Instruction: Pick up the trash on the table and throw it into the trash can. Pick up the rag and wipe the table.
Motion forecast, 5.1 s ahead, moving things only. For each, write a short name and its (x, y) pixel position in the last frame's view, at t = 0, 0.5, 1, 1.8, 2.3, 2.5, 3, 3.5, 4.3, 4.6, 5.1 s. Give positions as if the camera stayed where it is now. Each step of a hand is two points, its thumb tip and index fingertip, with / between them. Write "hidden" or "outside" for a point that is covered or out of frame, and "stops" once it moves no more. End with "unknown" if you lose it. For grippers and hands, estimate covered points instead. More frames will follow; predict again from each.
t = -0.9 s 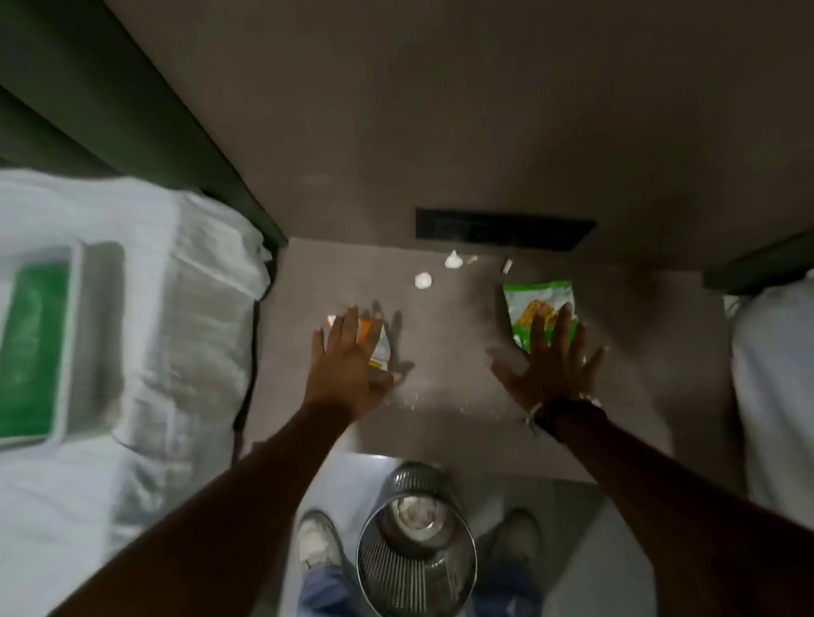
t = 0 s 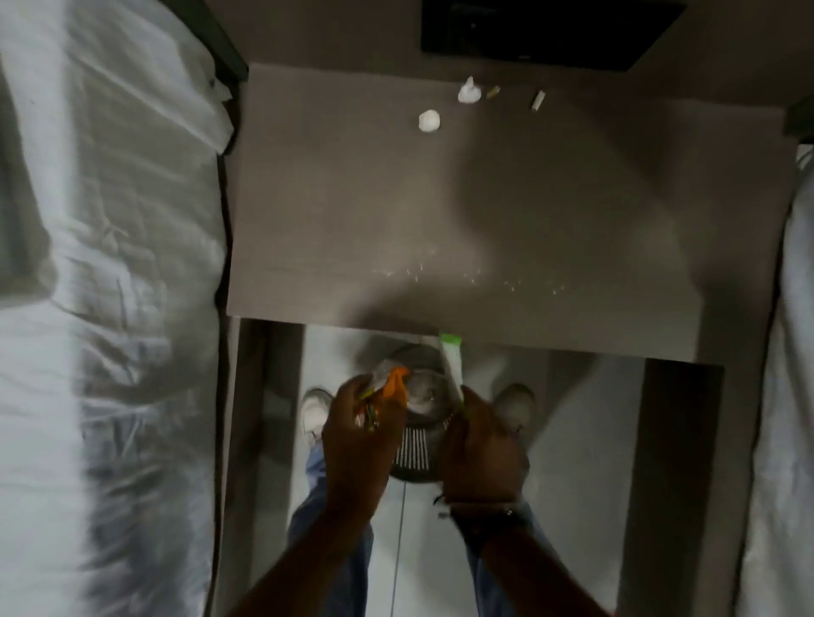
green snack wrapper: (452, 366) (416, 400) stops
round white paper ball: (429, 121) (429, 121) (429, 121) (416, 419) hidden hidden hidden hidden hidden hidden hidden
pointed white paper wad: (469, 92) (469, 92) (465, 98) (449, 374) hidden hidden hidden hidden hidden hidden hidden
brown cigarette butt: (492, 92) (492, 92) (492, 92) (492, 92) (492, 92) (492, 92) (506, 101) hidden hidden hidden hidden
left hand: (409, 416)/(387, 407) (390, 408)/(391, 397) (408, 153)/(404, 142) (423, 423)/(414, 408) (457, 264)/(458, 251) (484, 138)/(476, 137) (502, 104)/(496, 113) (422, 387)/(409, 389) outside outside outside
right hand: (450, 433)/(447, 416) (417, 397)/(424, 399) (465, 143)/(459, 115) (447, 386)/(442, 373) (514, 262)/(511, 259) (544, 143)/(550, 149) (534, 112)/(542, 115) (453, 390)/(459, 390) outside outside outside

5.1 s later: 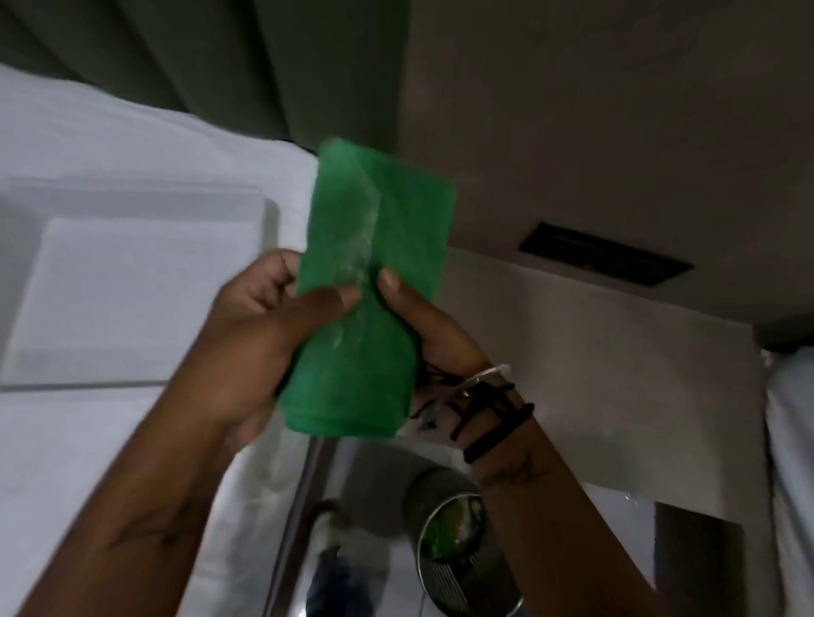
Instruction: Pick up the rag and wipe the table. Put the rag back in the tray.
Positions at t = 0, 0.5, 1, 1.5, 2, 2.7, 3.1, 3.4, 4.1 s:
green rag: (366, 290) (697, 427) (582, 410) (519, 469) (462, 410) (496, 365) (517, 553) (567, 584) (154, 258)
perforated metal trash can: (458, 545) (458, 545) (485, 520) (483, 526) (486, 516) (485, 509) (587, 585) (587, 585) hidden
left hand: (361, 302)/(339, 281) (476, 577)/(419, 569) (473, 553)/(475, 567) (467, 544)/(465, 557) (448, 536)/(443, 541) (439, 535)/(426, 541) (481, 509)/(518, 566) (504, 535)/(508, 507) (98, 321)/(134, 322)
right hand: (363, 288)/(337, 283) (697, 453)/(693, 440) (561, 427)/(584, 401) (547, 472)/(533, 439) (476, 427)/(452, 409) (517, 413)/(500, 389) (537, 586)/(509, 546) outside/(555, 576) (172, 228)/(192, 215)

